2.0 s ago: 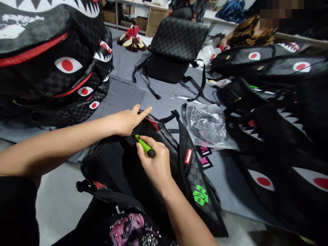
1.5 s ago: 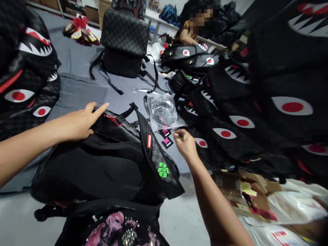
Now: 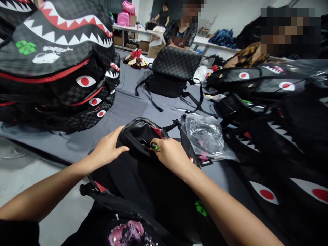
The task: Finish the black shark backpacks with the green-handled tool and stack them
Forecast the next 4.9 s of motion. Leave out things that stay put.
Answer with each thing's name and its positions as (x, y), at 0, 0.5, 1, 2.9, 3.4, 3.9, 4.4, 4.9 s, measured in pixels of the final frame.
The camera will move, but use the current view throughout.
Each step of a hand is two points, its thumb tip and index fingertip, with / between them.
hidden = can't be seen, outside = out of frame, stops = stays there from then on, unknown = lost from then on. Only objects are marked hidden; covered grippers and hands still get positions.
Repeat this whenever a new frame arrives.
green-handled tool: (155, 147) (144, 139) (173, 156) hidden hidden (201, 193) (168, 168) (195, 178)
black checkered shark backpack: (149, 181) (148, 180) (148, 175) (179, 33) stops
black checkered shark backpack: (56, 55) (56, 55) (56, 55) (39, 36) outside (148, 177) (142, 162) (146, 165)
left hand: (127, 146)/(124, 125) (126, 147)/(125, 127) (129, 145)/(126, 131) (99, 70)/(76, 37) outside (107, 129)/(106, 118) (146, 198)/(153, 187) (155, 198)/(163, 189)
right hand: (158, 147)/(153, 148) (145, 140)/(137, 136) (184, 160)/(176, 161) unknown

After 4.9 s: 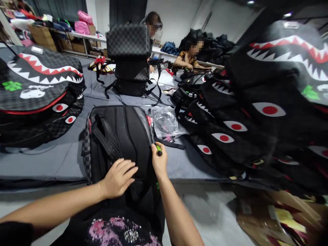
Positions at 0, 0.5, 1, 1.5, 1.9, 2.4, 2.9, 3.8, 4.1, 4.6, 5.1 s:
green-handled tool: (159, 150) (154, 156) (161, 156) (167, 144) (163, 142) (161, 134) (162, 136) (162, 139) (154, 182) (161, 162) (142, 162)
black checkered shark backpack: (120, 150) (117, 141) (122, 141) (120, 144) (121, 143) (121, 142) (120, 143) (122, 144) (116, 143) (128, 190) (128, 186)
left hand: (132, 175)/(138, 165) (143, 137)/(134, 129) (144, 142)/(143, 130) (143, 141)/(142, 136) (144, 140)/(143, 139) (144, 138)/(142, 139) (143, 139)/(142, 138) (143, 140)/(142, 137) (136, 139)/(131, 135) (137, 148)/(134, 142) (126, 142)/(127, 138)
right hand: (154, 145)/(155, 143) (148, 151)/(150, 145) (156, 150)/(160, 145) (160, 138)/(159, 140) (153, 136)/(154, 140) (150, 132)/(151, 137) (152, 133)/(151, 139) (153, 135)/(153, 138) (144, 165)/(141, 157) (160, 161)/(154, 157) (135, 153)/(131, 150)

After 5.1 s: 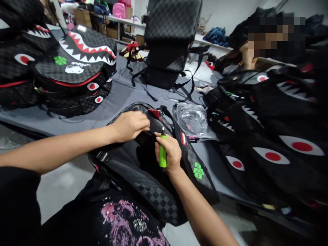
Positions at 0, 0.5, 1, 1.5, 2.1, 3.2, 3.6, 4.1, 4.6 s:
green-handled tool: (163, 151) (171, 148) (170, 136) (165, 135) (162, 134) (162, 135) (159, 136) (160, 136) (153, 140)
black checkered shark backpack: (149, 167) (149, 165) (145, 163) (144, 155) (143, 155) (140, 155) (138, 152) (139, 155) (147, 156)
left hand: (149, 128)/(151, 125) (151, 134)/(171, 110) (152, 129)/(166, 106) (151, 123)/(162, 106) (150, 124)/(161, 107) (150, 121)/(160, 107) (150, 119)/(159, 107) (143, 127)/(158, 105) (134, 126)/(154, 104)
right hand: (156, 141)/(153, 136) (161, 145)/(165, 134) (161, 134)/(158, 130) (158, 136)/(154, 131) (155, 134)/(149, 130) (155, 134)/(151, 131) (154, 134)/(152, 133) (154, 135)/(152, 133) (147, 137)/(145, 135)

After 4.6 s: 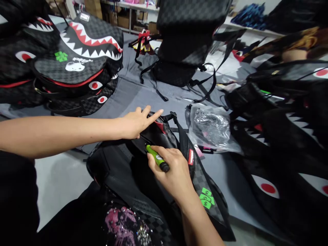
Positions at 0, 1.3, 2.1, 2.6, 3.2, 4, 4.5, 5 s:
green-handled tool: (157, 158) (146, 145) (149, 144) (152, 145) (150, 142) (151, 143) (150, 142) (147, 139)
black checkered shark backpack: (149, 174) (150, 171) (148, 169) (152, 168) (150, 168) stops
left hand: (137, 135)/(163, 110) (135, 125)/(154, 107) stops
right hand: (150, 154)/(148, 150) (141, 143)/(138, 135) (142, 142)/(140, 135) (146, 142)/(143, 135) (145, 140)/(142, 135) (144, 139)/(142, 134) (144, 139)/(143, 135) (141, 138)/(139, 133)

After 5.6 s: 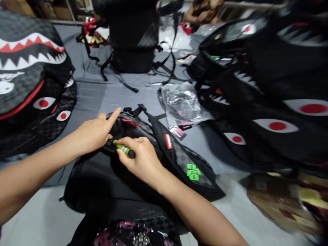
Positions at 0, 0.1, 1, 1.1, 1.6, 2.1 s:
green-handled tool: (124, 149) (128, 150) (197, 133) (206, 132) (219, 144) (195, 154)
black and pink tag: (178, 133) (178, 133) (187, 133) (192, 133) (184, 133) (167, 136)
right hand: (119, 150)/(115, 146) (125, 150)/(120, 146) (189, 135)/(190, 134) (192, 133)/(195, 133) (205, 132)/(197, 133) (187, 139)/(176, 137)

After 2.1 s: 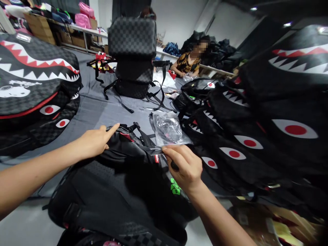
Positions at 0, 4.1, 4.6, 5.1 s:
green-handled tool: (174, 165) hidden (174, 33) hidden
black checkered shark backpack: (132, 38) (132, 38) (132, 38) (148, 39)
black checkered shark backpack: (120, 188) (150, 22) (142, 6) (143, 29)
left hand: (107, 144)/(119, 125) (147, 29)/(155, 22) (118, 11)/(121, 28) (132, 30)/(133, 41)

